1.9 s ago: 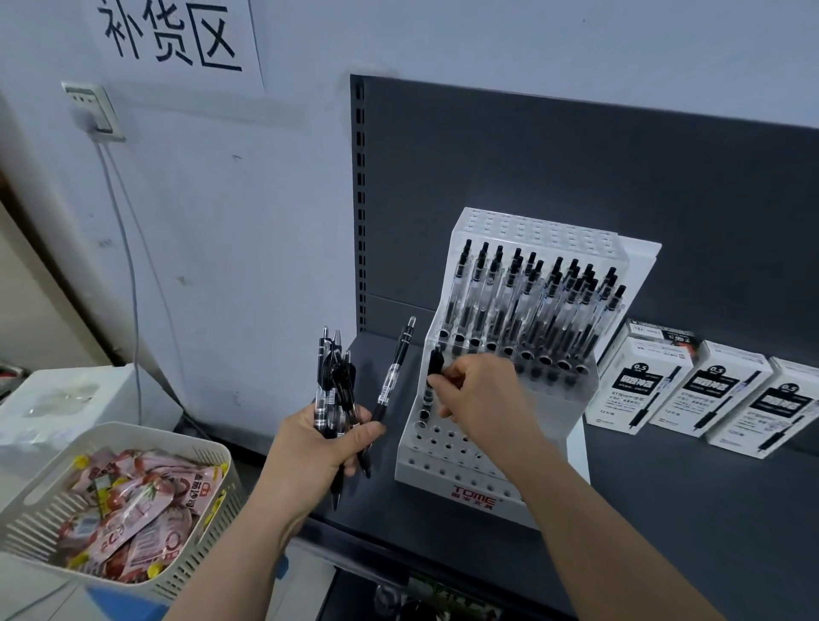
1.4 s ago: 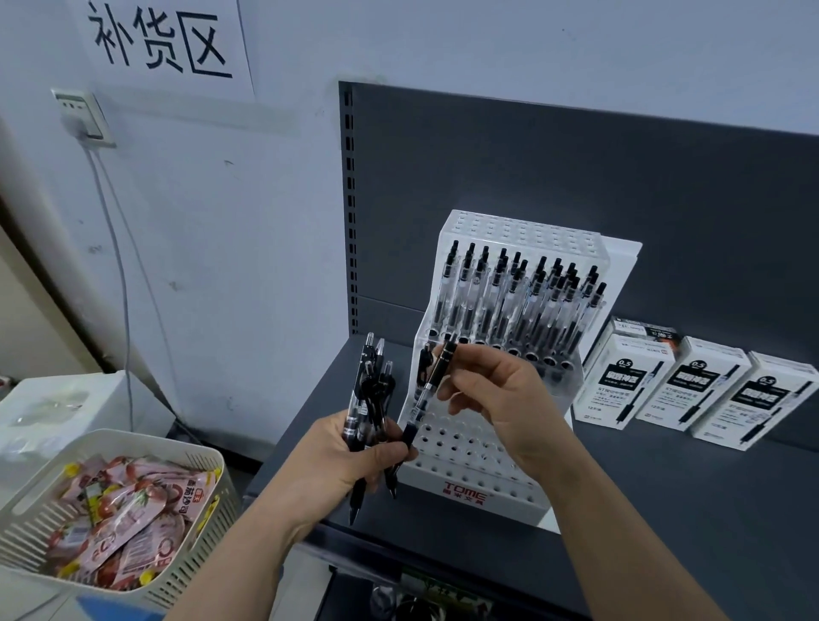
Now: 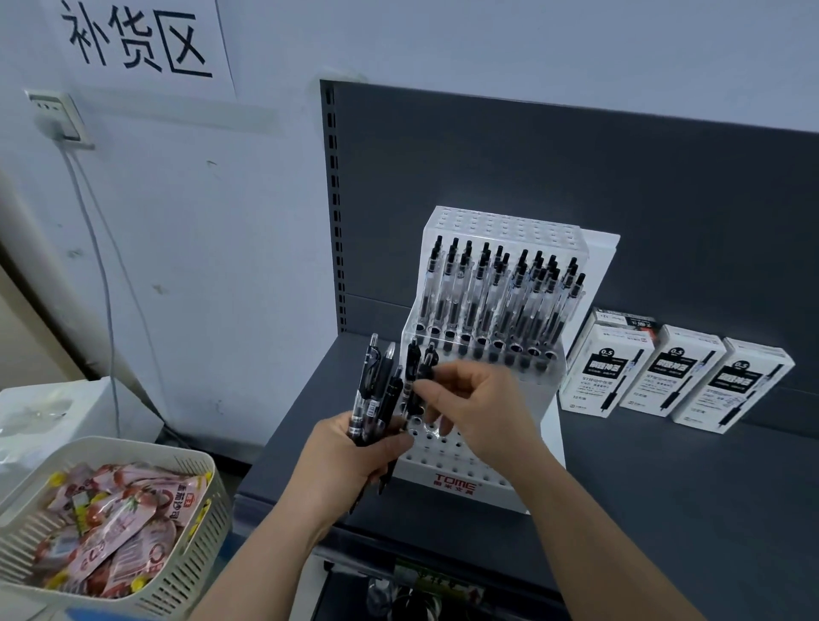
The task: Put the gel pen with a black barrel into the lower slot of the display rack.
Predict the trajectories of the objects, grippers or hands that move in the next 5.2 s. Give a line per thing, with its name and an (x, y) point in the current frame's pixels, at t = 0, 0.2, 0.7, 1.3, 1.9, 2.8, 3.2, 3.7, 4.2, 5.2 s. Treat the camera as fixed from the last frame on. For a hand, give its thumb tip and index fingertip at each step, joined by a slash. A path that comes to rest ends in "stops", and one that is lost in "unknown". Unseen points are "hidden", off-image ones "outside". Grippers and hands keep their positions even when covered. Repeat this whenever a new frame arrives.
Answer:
black gel pen: hidden (463, 372) (440, 382) stops
black gel pen: hidden hidden hidden hidden (463, 373) (469, 390) (495, 372) (457, 387) stops
bunch of black gel pens: (375, 405) (350, 398) (353, 403) (408, 415) (360, 403) (348, 373) (352, 378) (354, 387) (410, 402) hidden
left hand: (410, 435)/(401, 429) (374, 405)/(388, 411) (366, 409)/(388, 410) (427, 433)/(446, 435) (400, 435)/(413, 415) (344, 338)/(366, 374) (361, 365)/(384, 377) (366, 382)/(385, 372) (419, 419)/(437, 415) (401, 417)/(418, 411)
right hand: (418, 385)/(418, 387) (487, 348)/(482, 343) (443, 364)/(447, 368) (422, 383)/(418, 375) (497, 347)/(484, 354) (511, 359)/(503, 352) (516, 361)/(509, 353) (456, 369)/(469, 377) (443, 378)/(448, 380) (477, 373)/(484, 391)

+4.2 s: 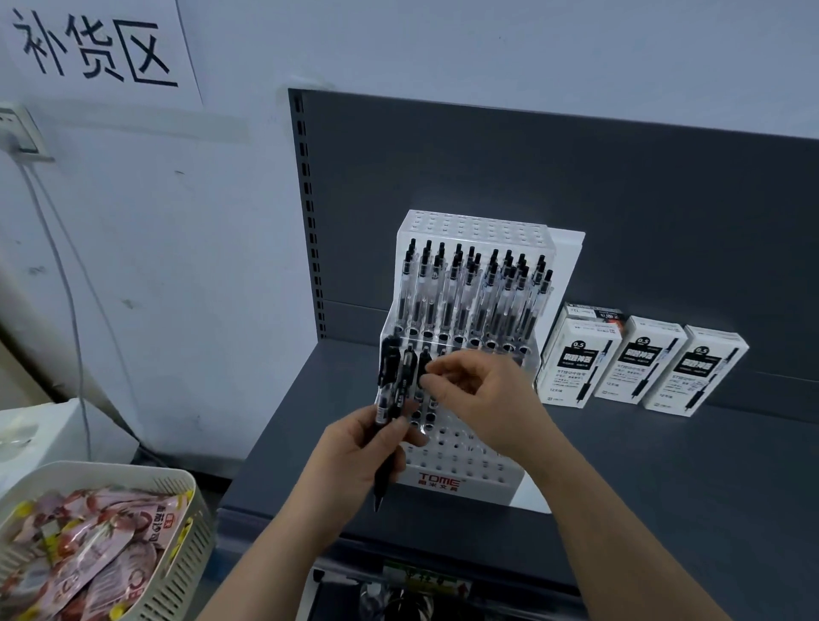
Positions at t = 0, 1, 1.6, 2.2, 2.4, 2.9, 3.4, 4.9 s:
black gel pen: hidden (390, 388) (457, 397) (470, 390) (469, 389) (480, 390) hidden hidden
left hand: (400, 419)/(417, 414) (383, 419)/(400, 412) (448, 425)/(441, 410) (403, 408)/(401, 394) (408, 411)/(407, 401) (567, 452)/(558, 434) outside outside
right hand: (421, 378)/(427, 379) (456, 371)/(464, 389) (461, 379)/(464, 392) (472, 375)/(485, 398) (473, 378)/(486, 405) (649, 458)/(659, 420) outside outside

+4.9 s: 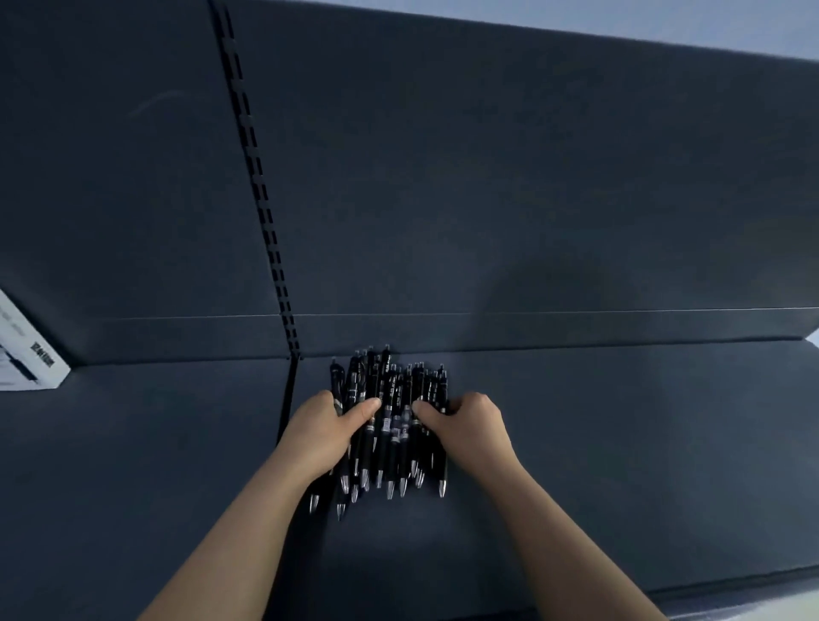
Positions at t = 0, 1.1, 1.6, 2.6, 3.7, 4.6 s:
bunch of black gel pens: (340, 435) (315, 442) (297, 439) outside outside outside
small bunch of black gel pens: (436, 429) (442, 426) (452, 426) (149, 435) outside hidden
left hand: (378, 395)/(346, 422) (332, 401)/(319, 420) (308, 399)/(306, 425) outside outside outside
right hand: (416, 402)/(452, 428) (435, 412)/(467, 409) (442, 400)/(470, 418) (122, 419)/(172, 429) outside outside

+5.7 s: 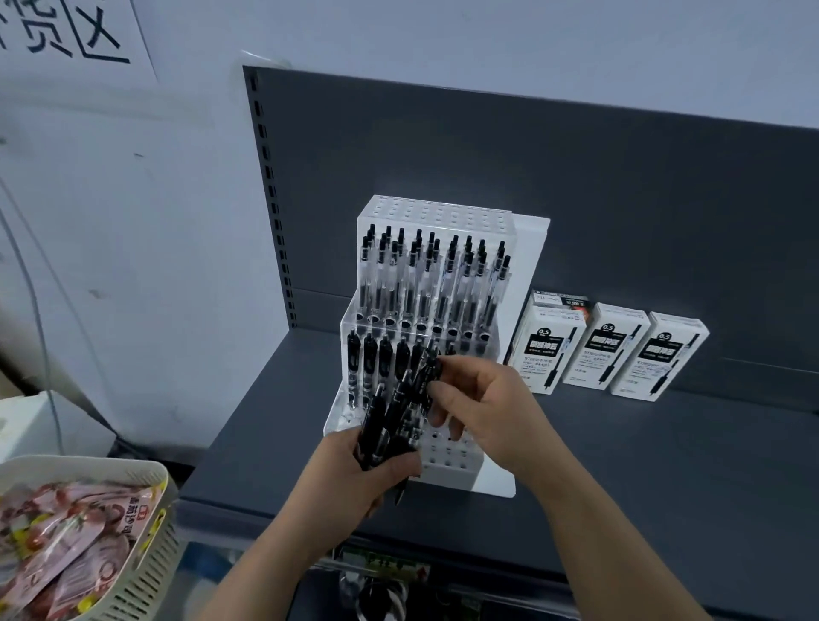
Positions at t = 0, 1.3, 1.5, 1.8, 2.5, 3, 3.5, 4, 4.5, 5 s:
bunch of black gel pens: (386, 423) (402, 415) (375, 406) (352, 409) (343, 417) (353, 424) (244, 413) (267, 417) hidden hidden
black gel pen: (418, 391) (462, 381) (462, 381) (462, 381) (462, 381) hidden hidden hidden hidden hidden
black gel pen: hidden (475, 392) (524, 367) (495, 362) (481, 382) (481, 379) stops
black gel pen: hidden hidden hidden hidden (378, 384) (391, 399) (359, 361) (347, 373) stops
black gel pen: hidden hidden hidden hidden hidden hidden hidden hidden (379, 372) (368, 355)
left hand: (416, 452)/(398, 465) (440, 437)/(428, 438) (410, 406)/(394, 445) (363, 417)/(370, 431) (359, 418)/(375, 416) (369, 426)/(384, 427) (259, 421)/(274, 418) (274, 426)/(294, 425) (290, 412)/(311, 404) (286, 416)/(312, 412)
right hand: (429, 386)/(419, 374) (480, 378)/(478, 386) (534, 359)/(527, 359) (502, 350)/(501, 364) (483, 377)/(498, 402) (400, 389)/(398, 384) (373, 339)/(373, 332) (348, 365)/(357, 374) (403, 348)/(398, 341) (380, 326)/(381, 325)

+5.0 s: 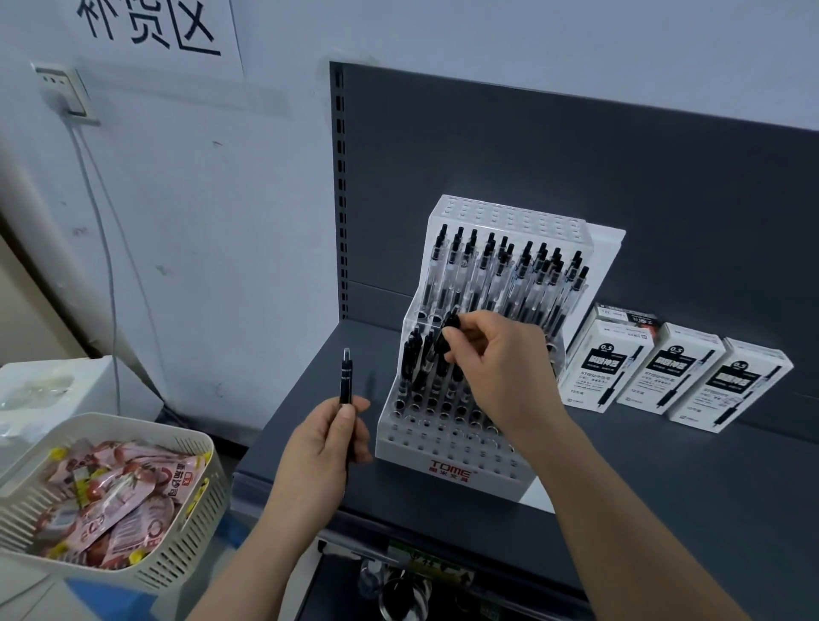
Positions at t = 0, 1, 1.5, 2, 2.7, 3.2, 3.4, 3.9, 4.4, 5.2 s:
black gel pen: (434, 355) (425, 370) stops
black gel pen: (346, 397) (418, 407) (470, 367) (442, 374) hidden hidden hidden hidden hidden hidden
left hand: (348, 406)/(372, 405) (423, 431)/(414, 423) (386, 409)/(381, 391) (377, 418)/(371, 401) (740, 516)/(698, 482) outside outside outside outside outside
right hand: (449, 327)/(447, 325) (418, 396)/(423, 405) (482, 347)/(477, 344) (438, 373)/(454, 393) outside outside outside outside outside outside

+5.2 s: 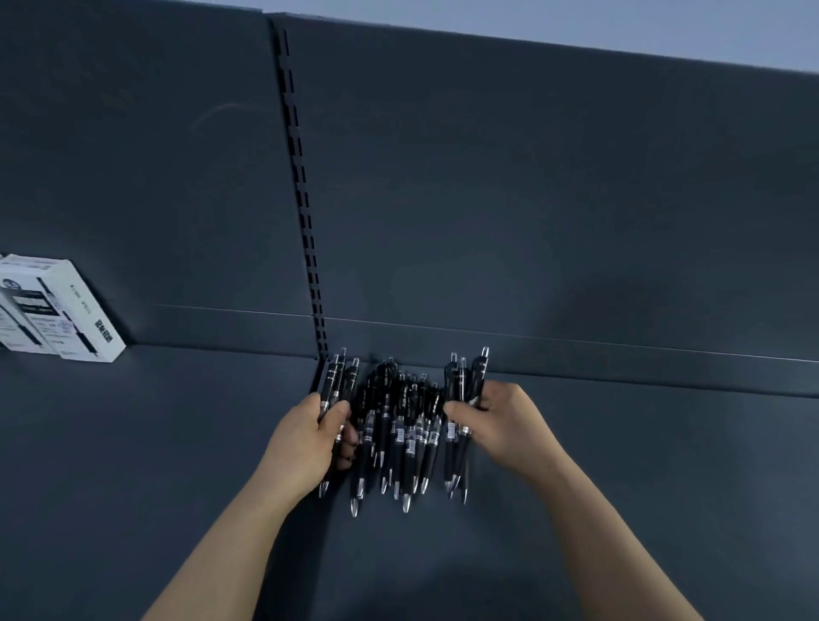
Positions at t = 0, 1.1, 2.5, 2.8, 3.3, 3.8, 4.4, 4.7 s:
bunch of black gel pens: (335, 416) outside outside outside outside outside outside outside
small bunch of black gel pens: (462, 423) outside hidden hidden hidden hidden hidden hidden
left hand: (344, 399)/(347, 415) outside outside outside outside outside outside outside
right hand: (446, 406)/(481, 419) outside outside outside outside outside outside outside

